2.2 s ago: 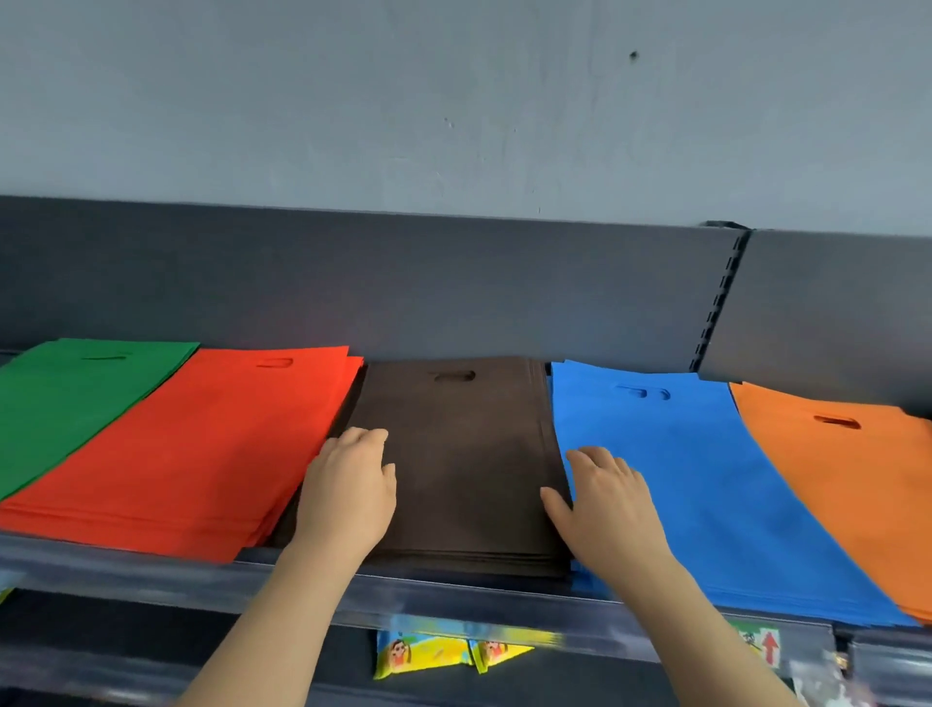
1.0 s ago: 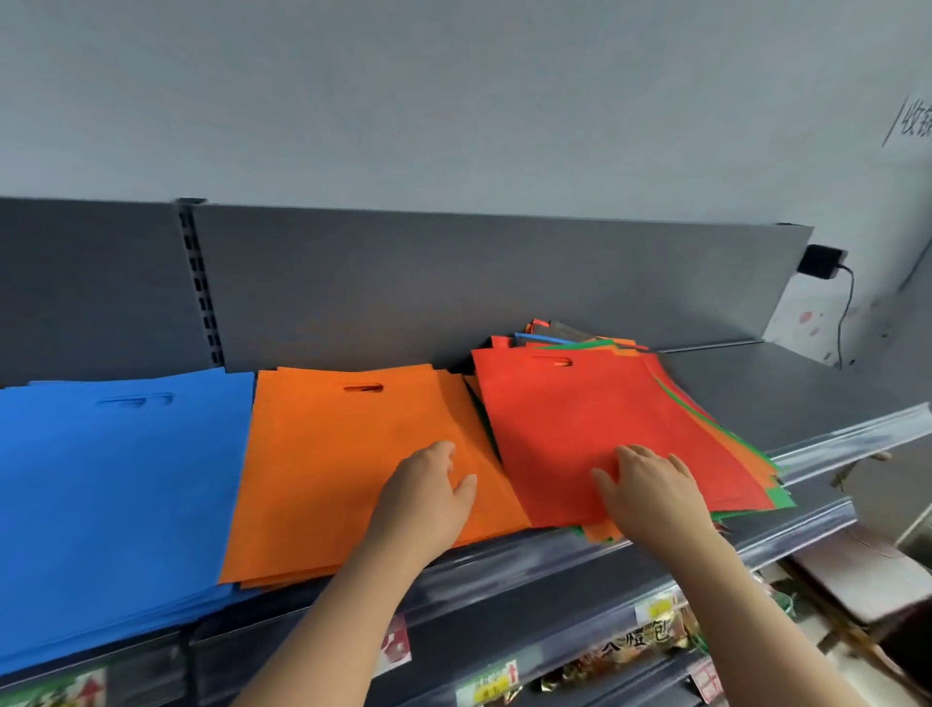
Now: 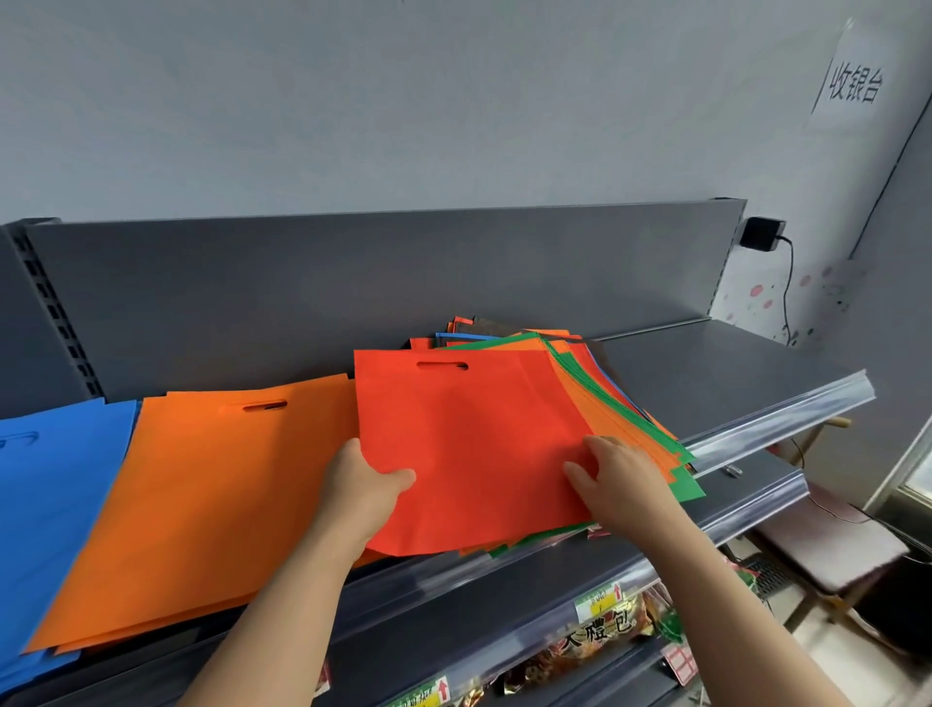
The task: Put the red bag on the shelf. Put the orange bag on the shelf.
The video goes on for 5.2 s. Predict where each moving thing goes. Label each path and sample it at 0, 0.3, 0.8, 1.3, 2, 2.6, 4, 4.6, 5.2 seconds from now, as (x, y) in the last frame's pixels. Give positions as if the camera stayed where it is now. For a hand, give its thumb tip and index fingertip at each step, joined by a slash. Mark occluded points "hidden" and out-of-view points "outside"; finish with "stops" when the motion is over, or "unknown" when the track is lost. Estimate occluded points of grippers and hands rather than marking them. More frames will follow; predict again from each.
red non-woven bag: (473, 449) (472, 453) (368, 429) outside hidden hidden hidden hidden hidden
left hand: (412, 465)/(391, 445) (408, 473)/(406, 453) (285, 455)/(275, 431) outside unknown
right hand: (565, 457)/(579, 465) (552, 462)/(569, 423) (467, 453)/(487, 424) (132, 541)/(153, 467) outside outside outside (68, 651)/(155, 572) (455, 484)/(483, 460)

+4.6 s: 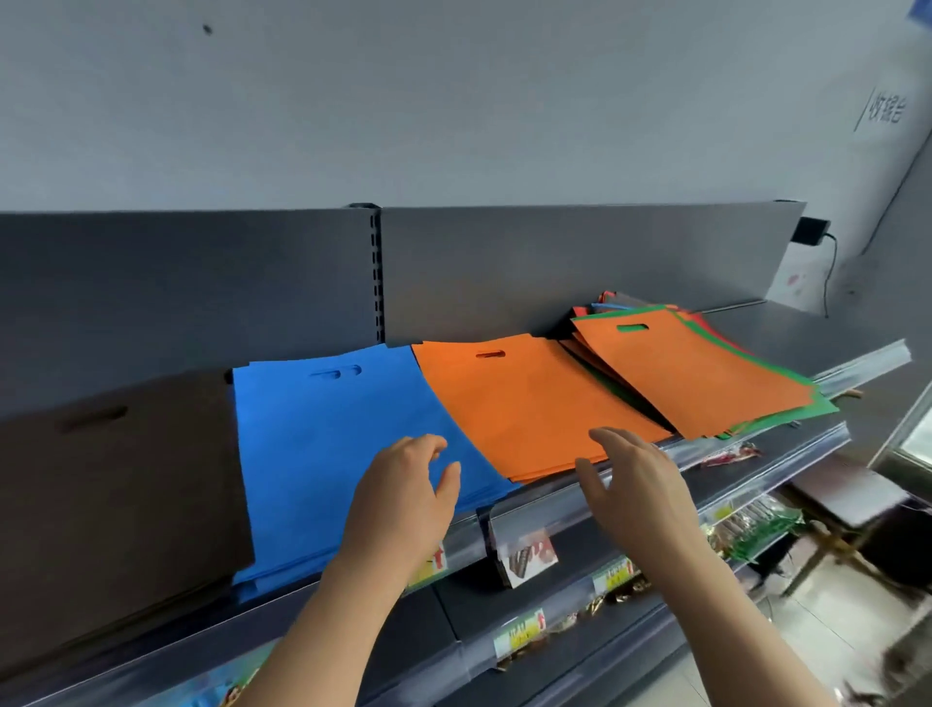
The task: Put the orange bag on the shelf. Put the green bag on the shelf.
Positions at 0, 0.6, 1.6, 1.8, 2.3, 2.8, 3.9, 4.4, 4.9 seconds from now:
orange non-woven bag: (689, 372) (689, 372) (655, 375) (655, 370) (615, 359) (527, 394) (554, 401) stops
green non-woven bag: hidden hidden (773, 350) (773, 350) (773, 350) (773, 350) (685, 364) (684, 367) (679, 369)
left hand: (454, 453)/(443, 426) (612, 386)/(598, 373) (664, 374)/(654, 367) (652, 374)/(655, 373) (613, 358)/(610, 345) (490, 397)/(465, 370) (660, 381)/(615, 366) (670, 388)/(659, 376) (661, 393)/(645, 382)
right hand: (577, 458)/(590, 424) (711, 390)/(714, 378) (760, 385)/(763, 399) (761, 380)/(752, 387) (713, 370)/(709, 353) (609, 387)/(607, 369) (737, 387)/(744, 394) (763, 381)/(766, 388) (748, 384)/(745, 367)

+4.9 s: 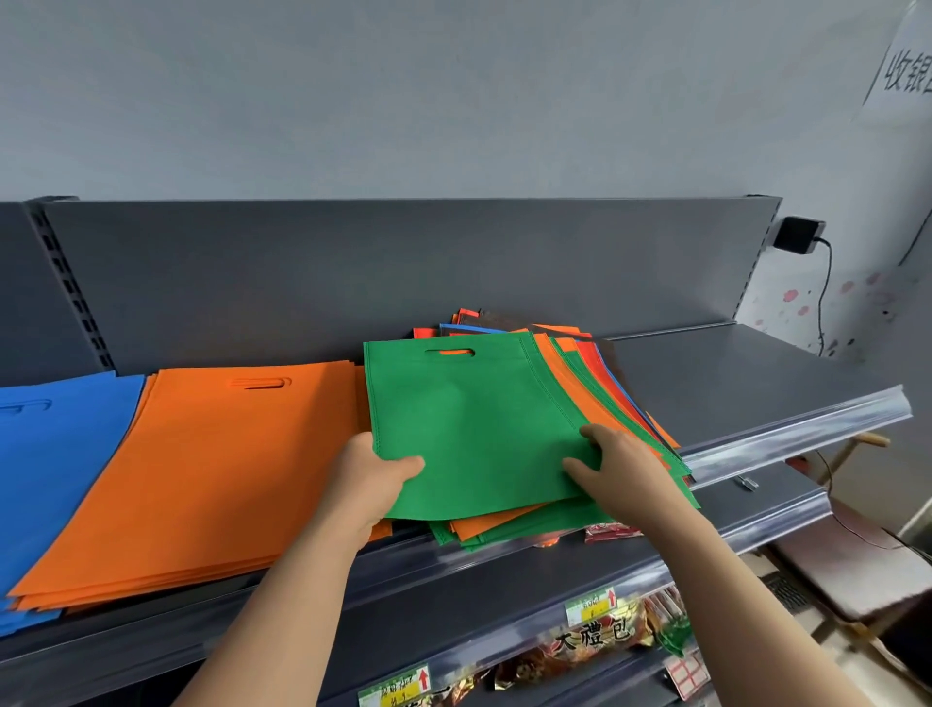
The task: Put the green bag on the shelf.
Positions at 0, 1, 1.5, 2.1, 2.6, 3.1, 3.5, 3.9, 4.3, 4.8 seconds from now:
green non-woven bag: (473, 426) (303, 427) outside outside hidden hidden hidden outside outside outside
left hand: (419, 463)/(411, 444) (204, 483)/(201, 441) outside unknown
right hand: (563, 456)/(580, 426) (418, 439)/(429, 391) outside outside outside outside unknown

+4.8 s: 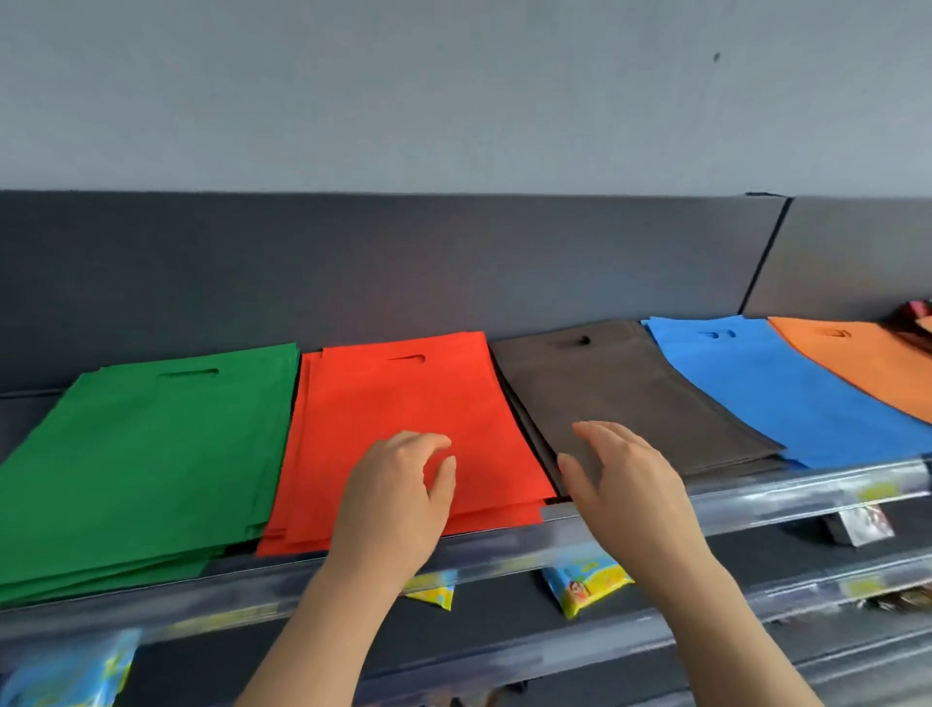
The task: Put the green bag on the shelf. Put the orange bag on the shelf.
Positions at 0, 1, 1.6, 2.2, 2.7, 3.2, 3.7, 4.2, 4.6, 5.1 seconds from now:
left hand: (451, 450)/(453, 432) (886, 384)/(866, 370) outside/(905, 359) outside outside outside outside/(886, 355) outside/(917, 350) outside outside
right hand: (566, 455)/(573, 430) outside outside outside outside outside outside outside outside outside

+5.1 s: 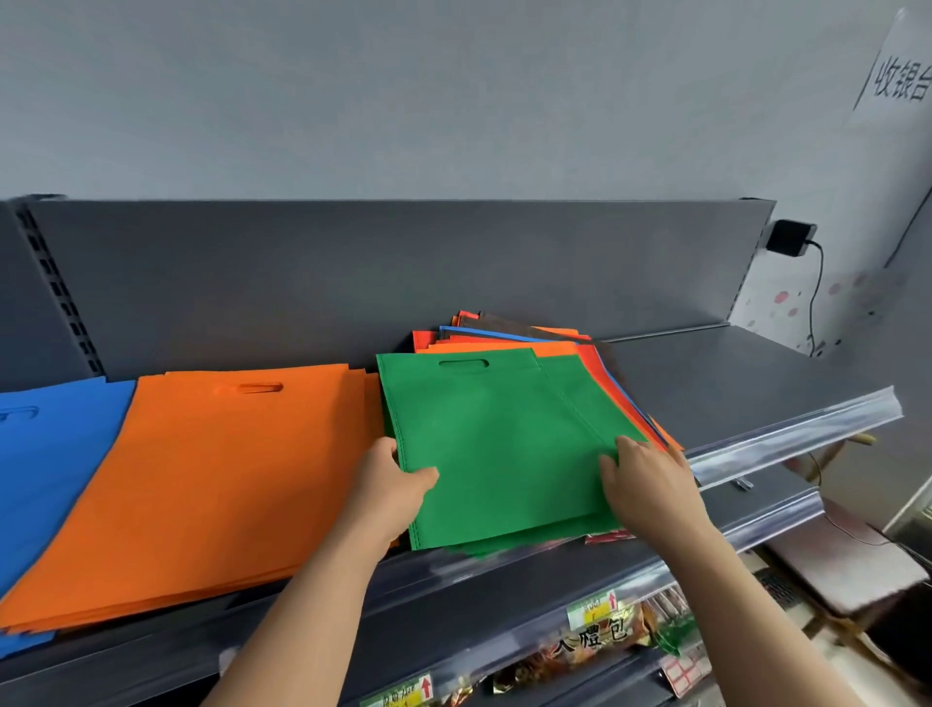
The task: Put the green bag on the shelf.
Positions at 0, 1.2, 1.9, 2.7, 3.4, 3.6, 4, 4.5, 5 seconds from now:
bunch of green non-woven bags: (502, 445) (397, 484) outside outside hidden hidden hidden hidden hidden
left hand: (433, 465)/(404, 440) (311, 475)/(319, 447) outside outside unknown
right hand: (610, 453)/(615, 472) (485, 459)/(517, 419) (163, 510)/(168, 449) outside outside outside unknown

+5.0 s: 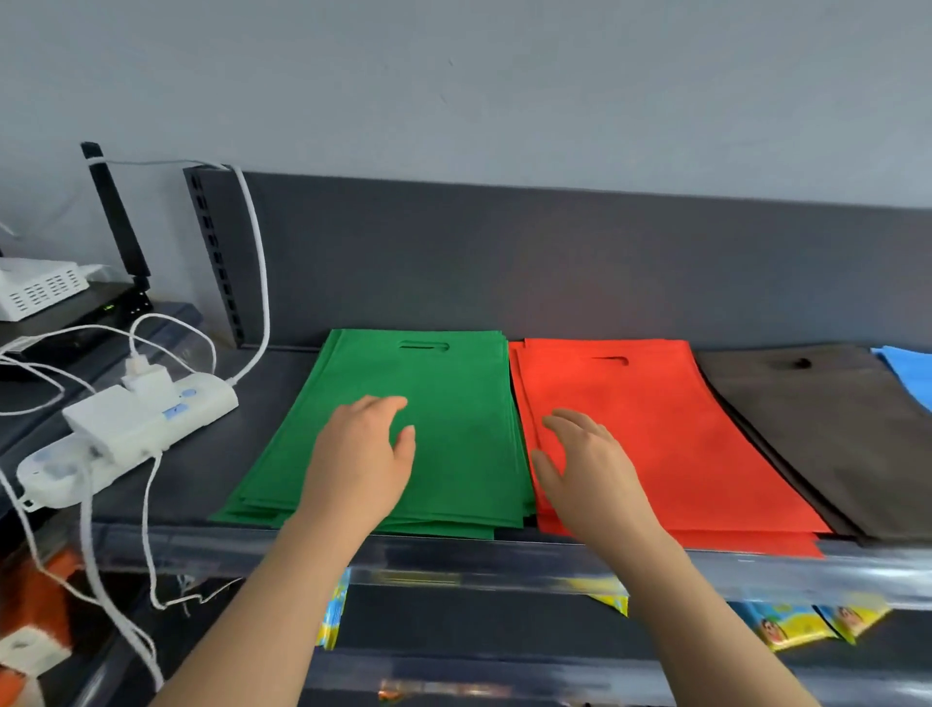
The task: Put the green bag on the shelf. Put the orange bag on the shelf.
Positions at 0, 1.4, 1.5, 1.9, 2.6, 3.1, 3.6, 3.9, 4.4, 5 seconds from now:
left hand: (411, 419)/(403, 388) outside outside outside outside outside outside outside outside outside
right hand: (536, 447)/(543, 414) outside outside outside outside outside outside outside outside outside

